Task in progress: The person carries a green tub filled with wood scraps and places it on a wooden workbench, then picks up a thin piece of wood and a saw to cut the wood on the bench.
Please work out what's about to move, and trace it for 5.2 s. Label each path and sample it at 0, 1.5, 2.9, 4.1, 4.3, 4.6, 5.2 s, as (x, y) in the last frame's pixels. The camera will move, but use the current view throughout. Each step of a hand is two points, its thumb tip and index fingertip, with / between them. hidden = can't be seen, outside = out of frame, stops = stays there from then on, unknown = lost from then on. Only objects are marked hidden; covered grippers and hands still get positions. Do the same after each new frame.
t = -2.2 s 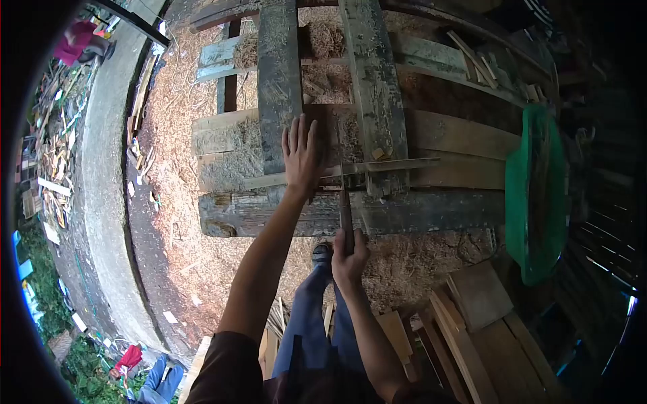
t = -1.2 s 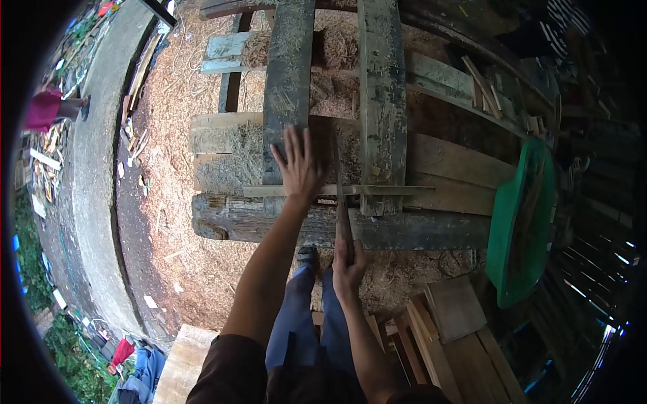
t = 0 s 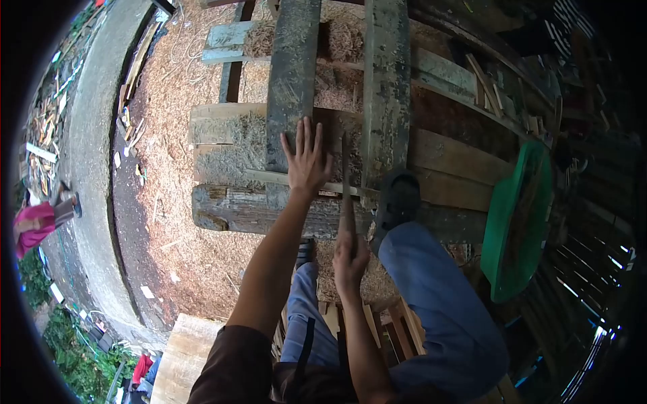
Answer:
hand saw with wooden handle: (347, 202) (340, 223) (339, 227) (344, 212) (341, 232) (342, 233) (345, 213)
right hand: (352, 233)/(344, 246) (340, 252)/(333, 272) (335, 270)/(322, 289) (349, 238)/(340, 264) (343, 277)/(332, 299) (345, 278)/(335, 301) (349, 251)/(339, 274)

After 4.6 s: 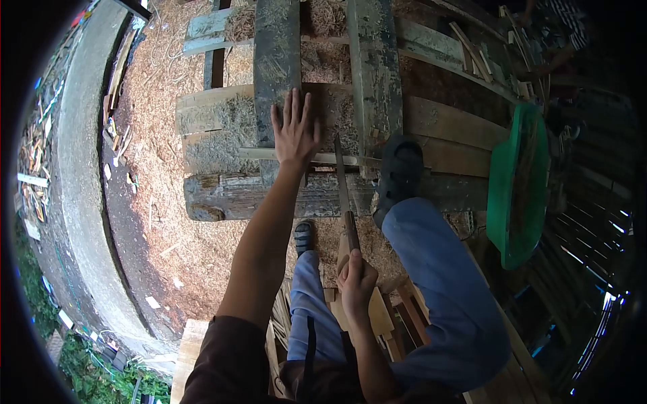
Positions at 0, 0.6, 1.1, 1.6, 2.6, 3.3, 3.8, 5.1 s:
hand saw with wooden handle: (346, 202) (346, 181) (349, 198) (344, 201) (336, 169) (352, 197) (355, 208) (336, 198)
right hand: (354, 250)/(346, 278) (355, 220)/(347, 248) (361, 244)/(354, 275) (351, 249)/(343, 275) (344, 180)/(338, 211) (361, 246)/(349, 268) (362, 257)/(349, 276) (335, 244)/(327, 263)

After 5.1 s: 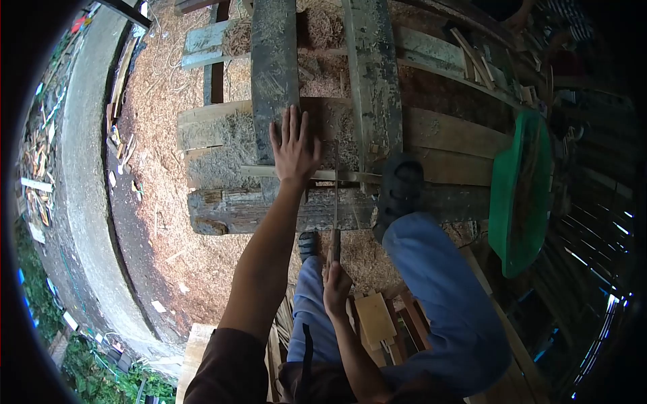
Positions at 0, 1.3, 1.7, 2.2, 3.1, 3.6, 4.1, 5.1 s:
hand saw with wooden handle: (336, 214) (336, 207) (337, 191) (340, 174) (336, 213) (338, 207) (339, 181) (337, 195)
right hand: (334, 260)/(327, 277) (337, 250)/(327, 270) (340, 228)/(331, 252) (342, 212)/(333, 236) (337, 253)/(328, 276) (351, 242)/(333, 259) (352, 216)/(335, 240) (345, 234)/(326, 252)

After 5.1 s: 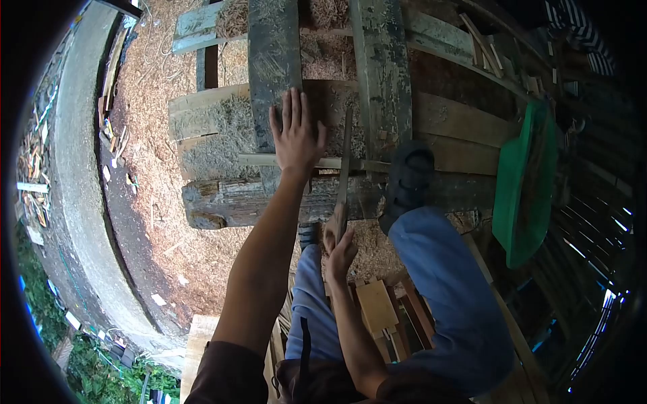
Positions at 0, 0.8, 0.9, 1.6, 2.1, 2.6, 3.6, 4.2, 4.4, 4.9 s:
hand saw with wooden handle: (343, 184) (341, 189) (346, 168) (343, 195) (345, 166) (345, 170) (344, 192) (346, 164) (344, 199) (345, 172)
right hand: (352, 226)/(331, 245) (342, 226)/(325, 243) (354, 206)/(341, 229) (345, 236)/(336, 259) (351, 196)/(339, 221) (350, 203)/(339, 229) (347, 227)/(336, 251) (348, 197)/(340, 224) (347, 243)/(339, 267) (347, 208)/(338, 234)

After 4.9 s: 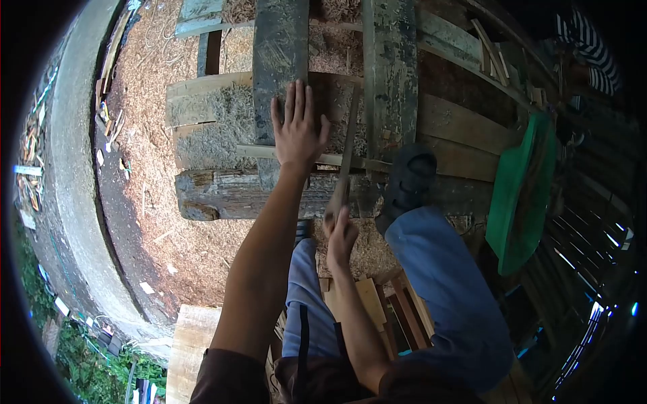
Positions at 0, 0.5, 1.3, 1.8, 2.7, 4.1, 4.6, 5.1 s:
hand saw with wooden handle: (346, 170) (347, 161) (346, 167) (342, 197) (342, 186) (346, 170) (346, 162) (346, 172)
right hand: (345, 207)/(334, 233) (343, 199)/(332, 216) (337, 210)/(352, 195) (332, 238)/(346, 223) (331, 228)/(347, 213) (335, 215)/(343, 205) (338, 200)/(348, 187) (336, 214)/(348, 201)

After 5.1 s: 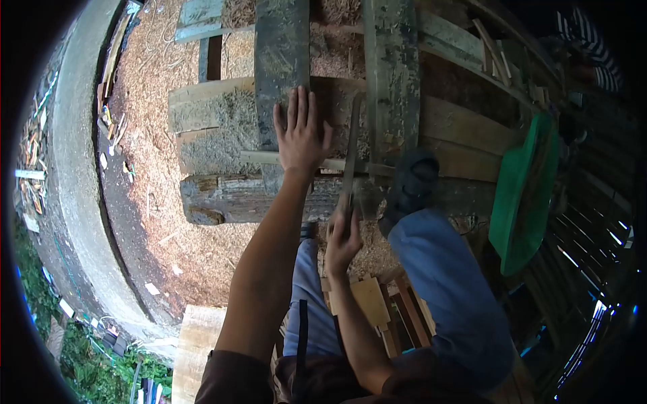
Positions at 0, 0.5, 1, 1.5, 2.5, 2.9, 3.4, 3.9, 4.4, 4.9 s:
hand saw with wooden handle: (349, 177) (344, 205) (345, 201) (348, 177) (348, 190) (348, 182) (345, 206) (346, 191) (350, 174) (350, 167)
right hand: (339, 218)/(351, 205) (335, 245)/(349, 232) (338, 241)/(346, 227) (340, 219)/(352, 205) (340, 233)/(351, 221) (342, 230)/(349, 216) (335, 246)/(346, 233) (339, 232)/(351, 217) (345, 213)/(359, 198) (338, 211)/(348, 198)

